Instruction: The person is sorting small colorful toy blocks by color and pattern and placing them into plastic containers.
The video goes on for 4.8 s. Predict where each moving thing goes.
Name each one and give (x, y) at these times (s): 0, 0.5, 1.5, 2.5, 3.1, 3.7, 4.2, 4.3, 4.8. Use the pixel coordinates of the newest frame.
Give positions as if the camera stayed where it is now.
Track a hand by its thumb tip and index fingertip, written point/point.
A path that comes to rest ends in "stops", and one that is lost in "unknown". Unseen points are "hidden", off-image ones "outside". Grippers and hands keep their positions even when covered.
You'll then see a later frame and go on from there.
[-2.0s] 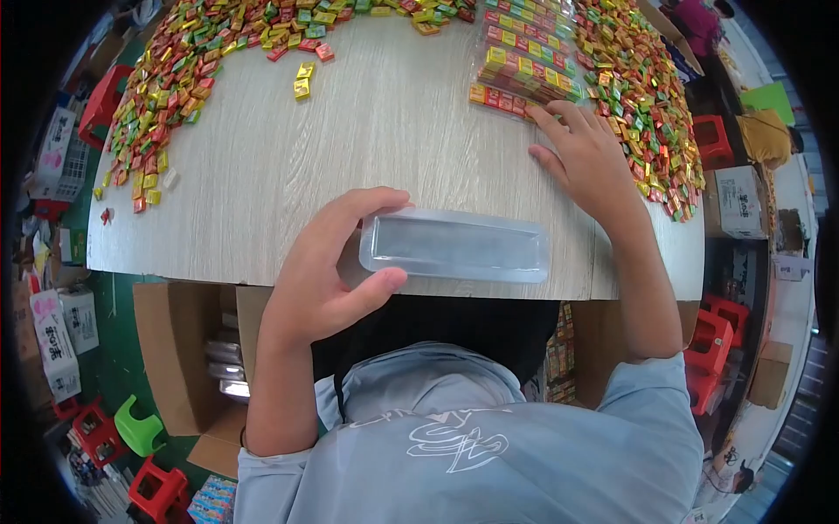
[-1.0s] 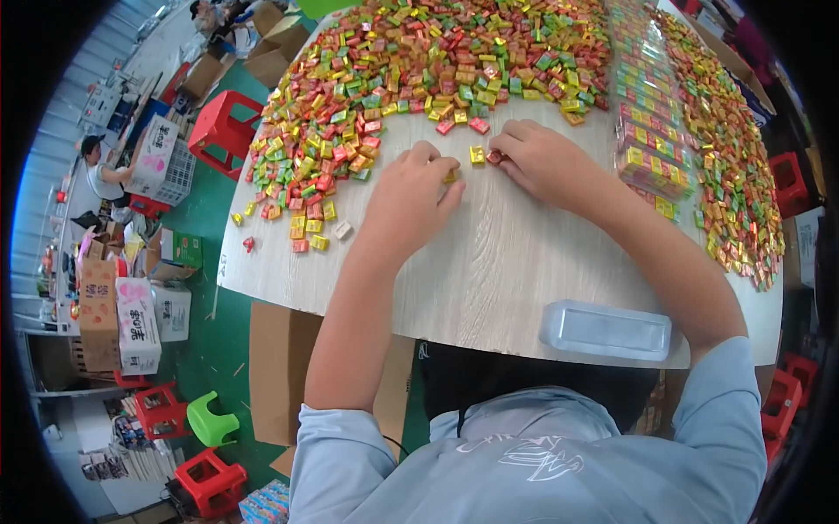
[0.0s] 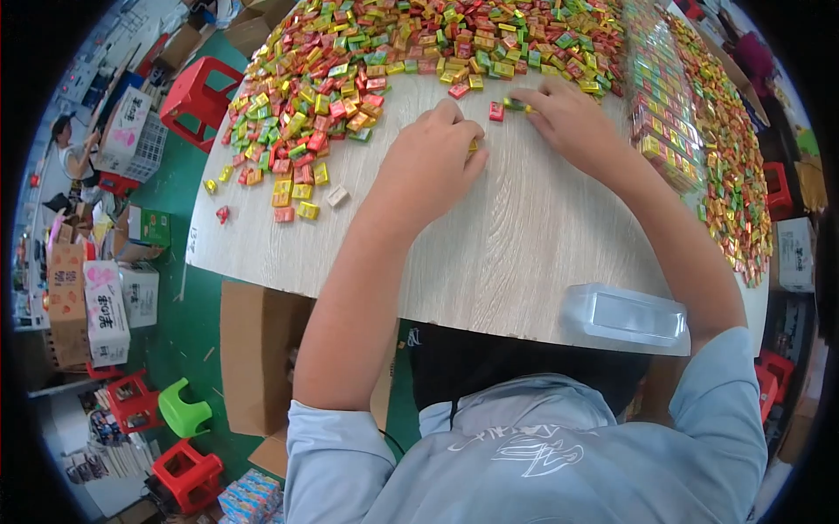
row of colorful toy blocks: hidden hidden (523, 167) (491, 160) (475, 153) stops
left hand: (479, 154)/(471, 140) (493, 167)/(493, 147) (514, 182)/(511, 144) (490, 176)/(478, 152) (478, 169)/(459, 141) (474, 171)/(459, 144) stops
right hand: (532, 115)/(516, 90) (564, 182)/(552, 145) (541, 182)/(527, 153) (512, 171)/(498, 140) (527, 132)/(509, 119) (527, 162)/(508, 149) stops

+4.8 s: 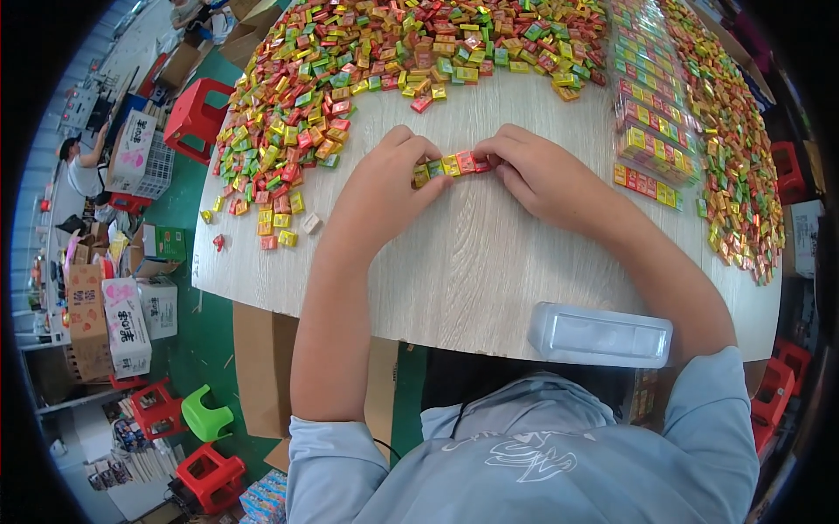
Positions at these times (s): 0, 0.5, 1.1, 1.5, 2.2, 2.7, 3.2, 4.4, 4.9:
row of colorful toy blocks: (452, 165) (454, 164) (451, 154) (450, 156) (464, 163) (461, 156) (463, 166) (468, 161) (475, 160)
left hand: (442, 180)/(429, 161) (442, 179)/(433, 158) (441, 171)/(431, 150) (438, 170)/(432, 145) (457, 180)/(452, 156) (458, 171)/(450, 150) (448, 183)/(451, 144) (452, 179)/(454, 147) (463, 182)/(459, 156)
right hand: (504, 169)/(479, 155) (503, 172)/(479, 155) (498, 174)/(480, 151) (493, 173)/(480, 151) (491, 169)/(475, 151) (488, 163)/(480, 148) (487, 172)/(478, 157) (492, 167)/(478, 146) (441, 93)/(431, 75)

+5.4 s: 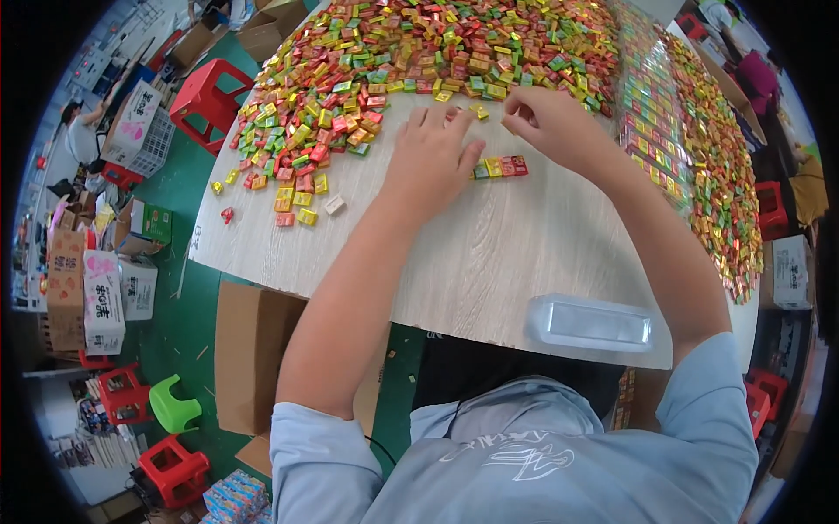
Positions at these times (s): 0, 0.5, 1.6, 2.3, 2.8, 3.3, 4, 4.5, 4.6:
stack of clear plastic trays: (591, 326) (591, 326) (591, 326) (591, 326) (591, 326) (587, 328) (573, 316) stops
row of colorful toy blocks: (496, 168) (494, 164) (489, 167) (495, 184) (546, 193) (590, 317) stops
left hand: (480, 146)/(470, 127) (432, 140)/(426, 140) (455, 184)/(456, 159) (483, 199)/(479, 175) (530, 211)/(531, 183) (551, 338)/(570, 297) (546, 331)/(561, 298) (545, 329)/(549, 271) (546, 331)/(549, 273)
right hand: (510, 117)/(511, 109) (535, 159)/(532, 152) (514, 178)/(507, 155) (515, 194)/(511, 174) (572, 215)/(570, 191) (610, 349)/(621, 315) (605, 354)/(621, 308) (630, 328)/(638, 307) (629, 329)/(638, 311)

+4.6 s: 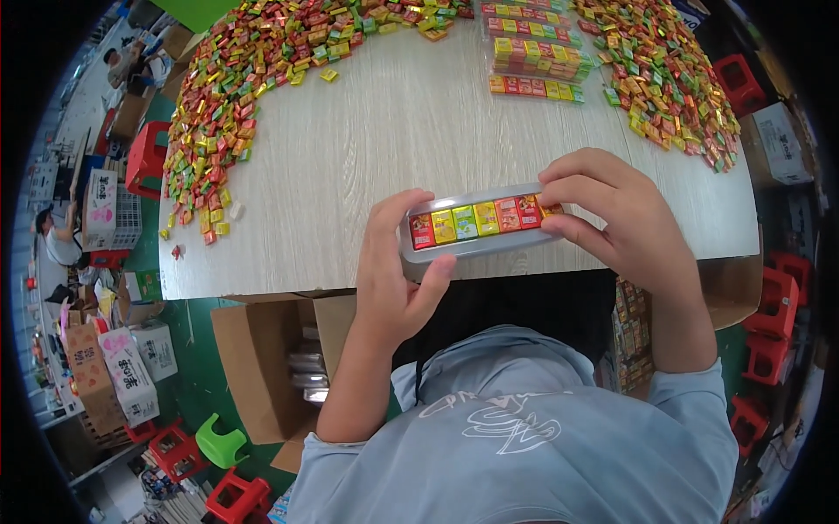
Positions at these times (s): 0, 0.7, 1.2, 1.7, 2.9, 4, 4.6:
clear plastic tray: (486, 223) (488, 227) (492, 233) (493, 237) (533, 95) (549, 94) (542, 91)
stack of clear plastic trays: (486, 234) (488, 235) (492, 241) (487, 253) (495, 238) stops
row of colorful toy blocks: (486, 219) (491, 225) (494, 229) (498, 233) (538, 94) (548, 92) (546, 91)
left hand: (448, 256)/(418, 194) (450, 262)/(423, 201) (455, 267)/(433, 211) (464, 276)/(435, 213) (480, 113)/(467, 99) (375, 102)/(381, 70) (369, 211)/(364, 175)
right hand: (549, 226)/(551, 199) (567, 247)/(566, 218) (547, 262)/(551, 220) (548, 254)/(554, 225) (571, 120)/(563, 95) (573, 116)/(564, 97) (433, 138)/(416, 126)

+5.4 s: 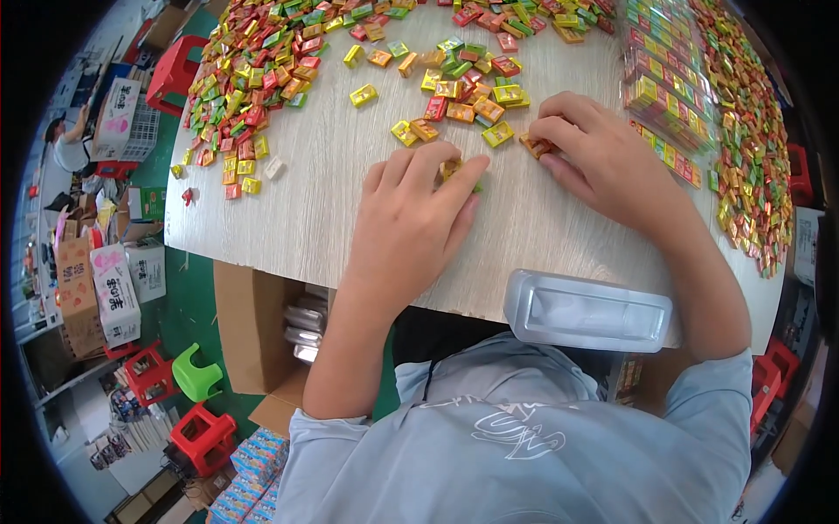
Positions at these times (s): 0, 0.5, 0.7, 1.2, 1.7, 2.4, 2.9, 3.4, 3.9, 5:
left hand: (462, 202)/(483, 163) (468, 194)/(467, 144) (472, 202)/(472, 158) (452, 214)/(449, 179) (440, 216)/(417, 196) (461, 236)/(447, 187) (458, 230)/(452, 194) (453, 227)/(453, 190) (446, 223)/(442, 192) (461, 218)/(448, 183)
right hand: (549, 160)/(537, 134) (515, 158)/(508, 132) (520, 165)/(505, 143) (518, 207)/(491, 190) (522, 212)/(495, 196) (520, 210)/(486, 176) (506, 215)/(478, 172) (501, 217)/(482, 184) (510, 207)/(490, 176) (499, 210)/(491, 173)

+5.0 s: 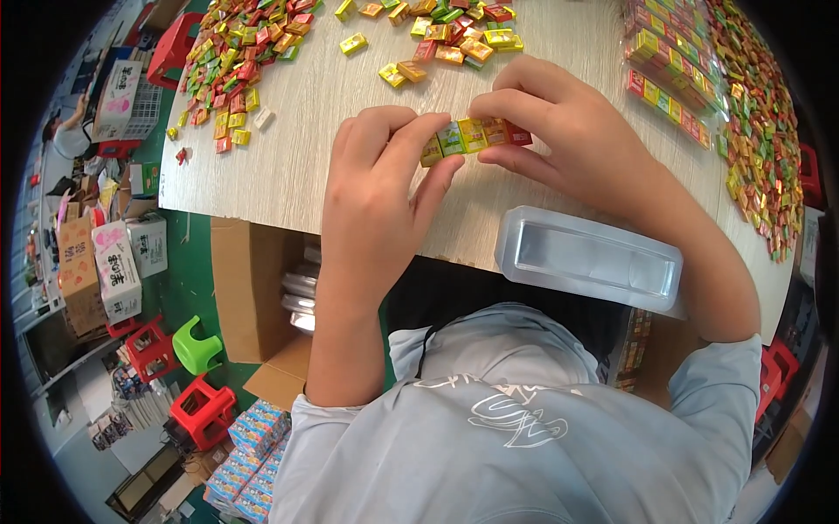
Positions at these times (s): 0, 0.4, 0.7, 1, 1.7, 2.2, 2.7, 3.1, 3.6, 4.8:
row of colorful toy blocks: (471, 135) (473, 141) (477, 145) (480, 142) (492, 146) (486, 142) (479, 144) (477, 143) (478, 139) (490, 137)
left hand: (451, 162)/(436, 124) (455, 165)/(443, 130) (454, 164)/(447, 129) (462, 167)/(446, 127) (475, 176)/(461, 130) (469, 171)/(457, 127) (459, 171)/(448, 128) (460, 169)/(449, 126) (460, 165)/(448, 120) (482, 149)/(484, 120)
right hand: (492, 154)/(482, 113) (493, 157)/(482, 122) (494, 162)/(482, 126) (506, 157)/(491, 117) (488, 15)/(482, 4) (562, 133)/(559, 105) (581, 155)/(566, 129) (590, 151)/(588, 135) (565, 167)/(557, 117) (519, 148)/(514, 120)

